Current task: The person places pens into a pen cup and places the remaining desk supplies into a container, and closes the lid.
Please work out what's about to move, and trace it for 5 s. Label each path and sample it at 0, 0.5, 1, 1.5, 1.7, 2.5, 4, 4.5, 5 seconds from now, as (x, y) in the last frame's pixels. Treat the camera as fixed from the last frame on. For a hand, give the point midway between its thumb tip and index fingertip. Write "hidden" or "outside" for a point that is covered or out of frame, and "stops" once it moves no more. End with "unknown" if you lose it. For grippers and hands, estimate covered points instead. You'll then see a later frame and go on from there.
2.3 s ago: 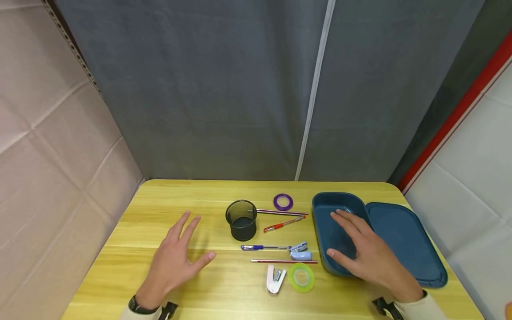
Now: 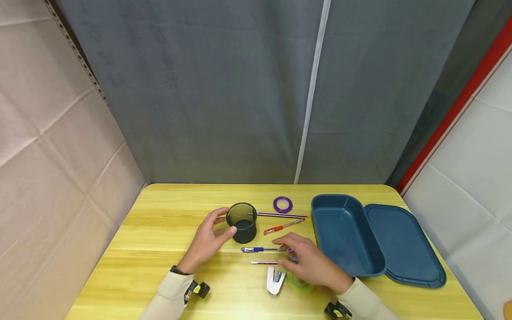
red pencil with white eraser: (276, 263) (276, 263) (276, 263) (284, 263) (283, 264) (287, 261) (280, 259) (281, 247) (285, 226)
right hand: (275, 255) (273, 258) (273, 261) (277, 265) (278, 266) (276, 268) (274, 263) (276, 250) (275, 224)

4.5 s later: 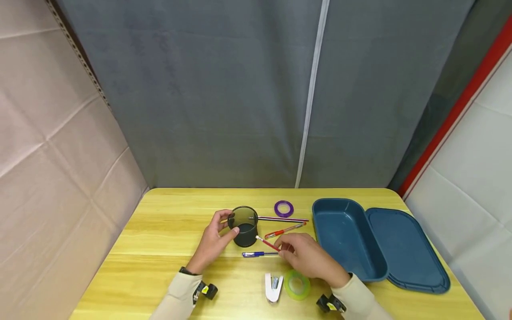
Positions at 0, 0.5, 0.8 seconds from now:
red pencil with white eraser: (279, 251) (282, 229) (276, 220)
right hand: (277, 253) (275, 227) (270, 216)

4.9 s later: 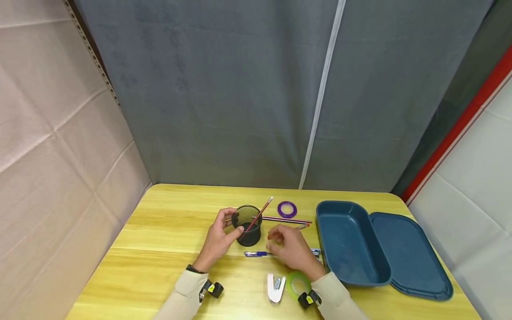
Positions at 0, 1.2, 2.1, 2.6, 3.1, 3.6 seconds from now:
blue capped pen: (269, 254) (269, 255) (269, 251) (272, 245) (276, 238) (275, 226)
right hand: (267, 243) (268, 258) (270, 254) (270, 246) (275, 241) (276, 231)

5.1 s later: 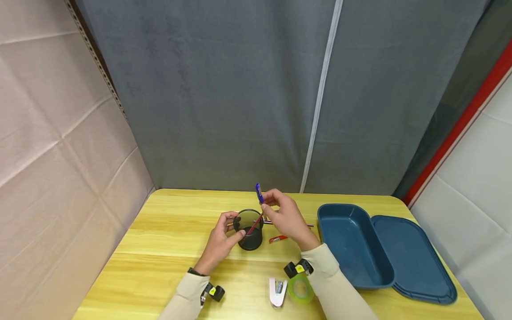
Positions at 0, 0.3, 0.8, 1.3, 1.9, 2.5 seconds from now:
blue capped pen: (262, 205) (260, 207) (259, 215) (260, 218) (257, 226) (256, 225)
right hand: (260, 204) (259, 206) (260, 216) (262, 221) (264, 222) (271, 224)

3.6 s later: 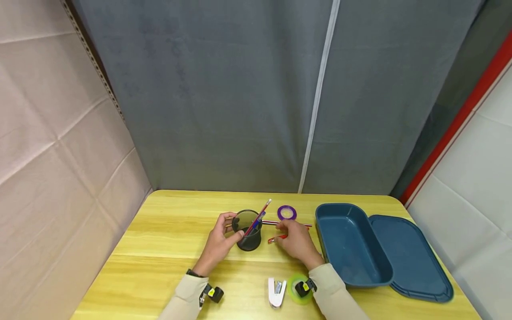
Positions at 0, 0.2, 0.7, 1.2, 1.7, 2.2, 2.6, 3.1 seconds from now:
red capped pen: (286, 236) (286, 236) (286, 238) (285, 238) (285, 238) (279, 235) (278, 232) (280, 228)

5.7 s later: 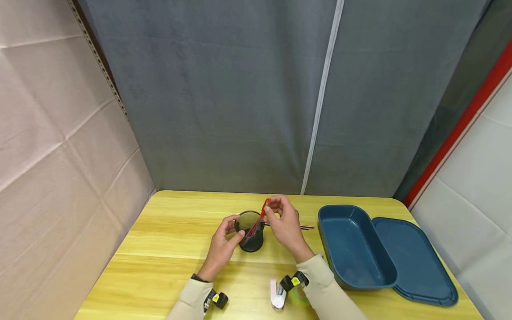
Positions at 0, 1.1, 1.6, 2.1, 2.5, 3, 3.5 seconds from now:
dark striped pencil: (268, 225) (268, 225) (268, 225) (268, 225) (283, 226) (284, 228) (286, 230)
right hand: (266, 206) (273, 211) (275, 215) (277, 221) (277, 227) (279, 229) (281, 233)

